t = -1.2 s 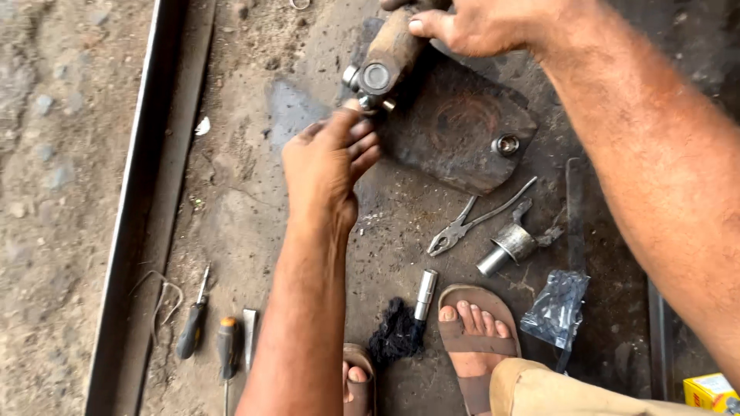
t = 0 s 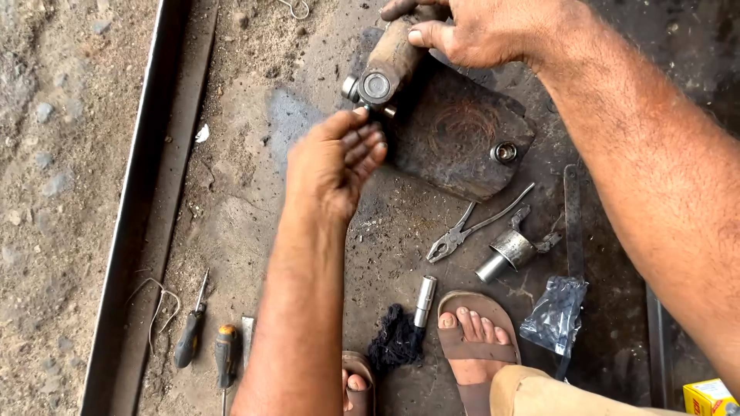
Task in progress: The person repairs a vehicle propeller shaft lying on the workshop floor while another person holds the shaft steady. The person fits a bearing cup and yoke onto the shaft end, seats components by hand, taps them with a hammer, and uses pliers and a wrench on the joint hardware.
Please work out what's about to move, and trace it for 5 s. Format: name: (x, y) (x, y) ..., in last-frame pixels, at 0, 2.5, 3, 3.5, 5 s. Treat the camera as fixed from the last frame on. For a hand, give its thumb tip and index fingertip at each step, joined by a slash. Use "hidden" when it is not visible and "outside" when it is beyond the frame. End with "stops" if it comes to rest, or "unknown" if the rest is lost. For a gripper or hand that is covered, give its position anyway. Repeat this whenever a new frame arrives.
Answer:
left hand: (359, 113)/(364, 116) (359, 125)/(350, 137) (367, 119)/(361, 116) (357, 101)/(368, 124) (375, 122)/(364, 112)
right hand: (412, 37)/(401, 11) (413, 44)/(404, 20) (413, 41)/(413, 23) (406, 35)/(406, 13) (412, 31)/(406, 15)

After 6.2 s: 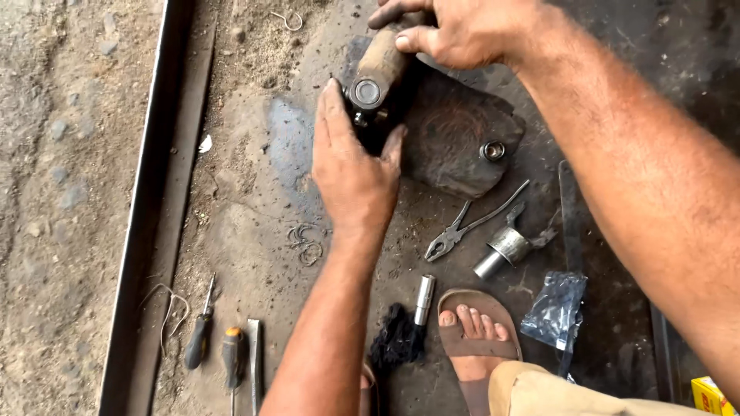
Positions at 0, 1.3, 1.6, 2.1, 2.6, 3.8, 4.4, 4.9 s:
forked steel yoke: (510, 244) (511, 283) (436, 286) (382, 291) (350, 289) (387, 294) (383, 287) (387, 286)
small steel bearing cup: (494, 151) (494, 151) (494, 151) (494, 151) (494, 151) (484, 157) (497, 202) (496, 194)
left hand: (400, 129)/(327, 83) (512, 329)/(459, 243) (478, 294)/(437, 271) (411, 306)/(388, 283) (383, 300)/(357, 278) (419, 315)/(370, 237) (421, 295)/(357, 228) (421, 291)/(361, 227)
right hand: (399, 44)/(376, 21) (542, 251)/(548, 235) (485, 267)/(481, 232) (551, 205)/(556, 200) (564, 290)/(572, 283) (474, 177)/(491, 140) (494, 216)/(499, 189) (494, 215)/(500, 174)

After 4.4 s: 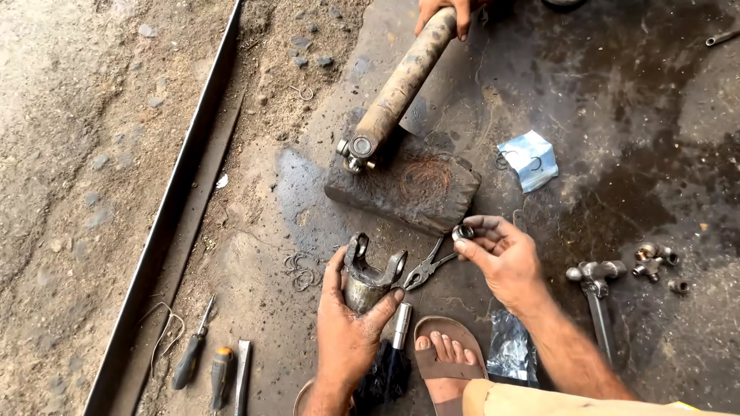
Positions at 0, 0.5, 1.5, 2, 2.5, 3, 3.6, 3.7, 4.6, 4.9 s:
forked steel yoke: (370, 280) (371, 281) (383, 282) (385, 282) (387, 282) (395, 283) (387, 288) (389, 284) (378, 239) (399, 210)
small steel bearing cup: (464, 232) (465, 220) (434, 259) (436, 258) (439, 256) (437, 277) (426, 276) (421, 265) (414, 215) (413, 185)
ball-peen hammer: (597, 298) (597, 298) (597, 298) (597, 298) (597, 298) (597, 298) (597, 298) (597, 298) (597, 298) (594, 272)
left hand: (399, 295)/(351, 243) (400, 294)/(354, 241) (413, 291)/(358, 239) (412, 292)/(362, 237) (413, 298)/(366, 245) (416, 310)/(389, 250) (416, 322)/(395, 259) (413, 300)/(393, 250) (400, 263)/(383, 231) (418, 234)/(389, 196)
right hand: (461, 243)/(465, 223) (459, 239)/(464, 208) (424, 276)/(423, 252) (427, 275)/(426, 250) (426, 270)/(427, 252) (437, 288)/(420, 261) (425, 281)/(413, 264) (412, 274)/(404, 261) (595, 299)/(629, 290) (588, 300)/(606, 295)

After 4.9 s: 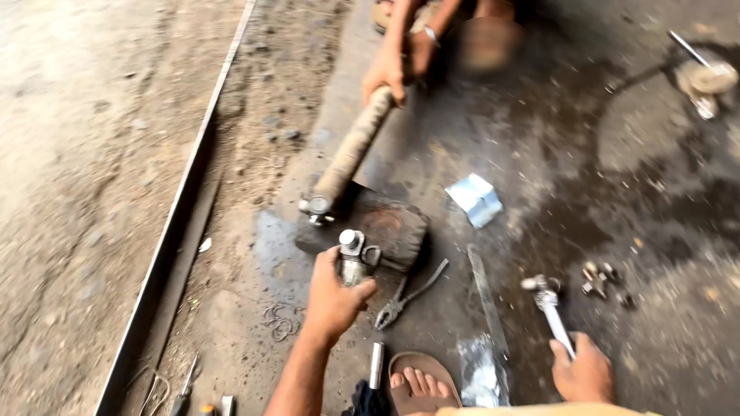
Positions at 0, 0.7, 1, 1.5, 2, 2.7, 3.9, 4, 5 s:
forked steel yoke: (356, 261) (344, 270) (339, 265) stops
ball-peen hammer: (550, 310) (358, 263) (355, 256) (351, 253) (357, 250) (352, 240) (370, 237) (419, 229) (449, 255)
left hand: (373, 282)/(348, 248) (355, 289)/(337, 241) (352, 284)/(333, 237) (352, 283)/(331, 236) (352, 283)/(332, 236) (351, 284)/(331, 239) (352, 280)/(334, 233) (352, 282)/(332, 236) (352, 287)/(333, 241)
right hand: (554, 338)/(571, 332) (404, 295)/(377, 251) (401, 290)/(380, 248) (395, 283)/(374, 245) (393, 285)/(372, 247) (389, 274)/(368, 232) (401, 281)/(386, 242) (426, 269)/(430, 230) (348, 252)/(342, 234)

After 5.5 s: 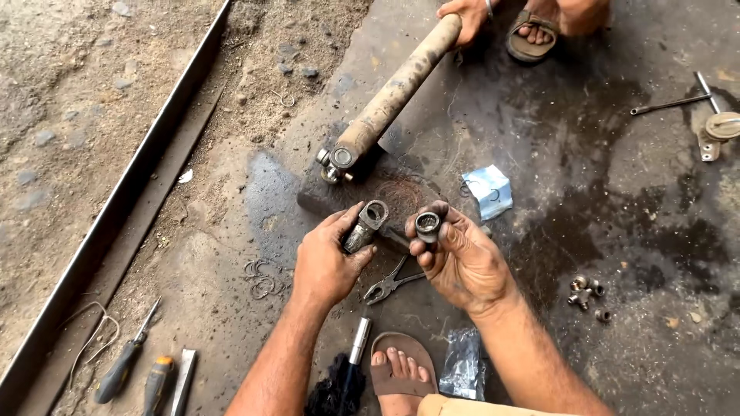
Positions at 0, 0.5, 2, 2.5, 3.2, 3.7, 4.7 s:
forked steel yoke: (364, 228) (364, 228) (365, 259) (370, 281) (358, 229) stops
small steel bearing cup: (428, 224) (429, 222) (400, 237) (402, 261) (367, 208) stops
ball-peen hammer: (481, 236) (481, 236) (481, 236) (481, 236) (481, 236) (457, 226) (399, 203)
left hand: (375, 254)/(361, 202) (375, 253)/(361, 202) (350, 256)/(372, 242) (351, 268)/(377, 277) (372, 251)/(344, 199) (371, 246)/(357, 200) (370, 241)/(349, 199)
right hand: (448, 225)/(429, 212) (453, 218)/(432, 214) (400, 252)/(402, 226) (399, 275)/(391, 242) (362, 213)/(362, 204) (415, 207)/(418, 194) (416, 245)/(400, 189)

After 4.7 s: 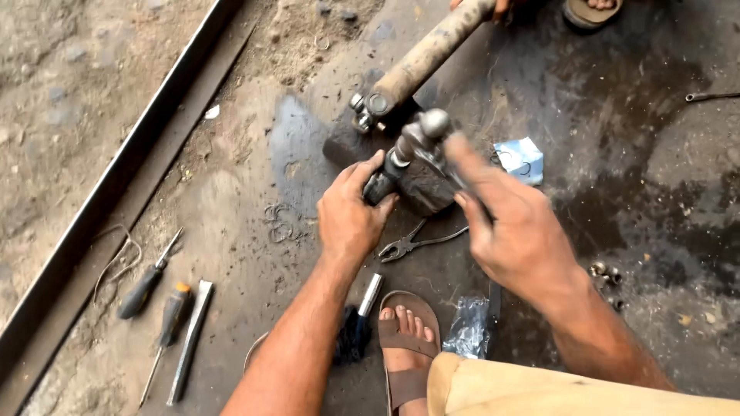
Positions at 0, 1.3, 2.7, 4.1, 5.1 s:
ball-peen hammer: (439, 156) (430, 141) (432, 168) (432, 144) (435, 147)
right hand: (457, 200)/(452, 135) (447, 189)/(427, 138) (454, 213)/(437, 167) (449, 195)/(434, 147) (448, 199)/(436, 149)

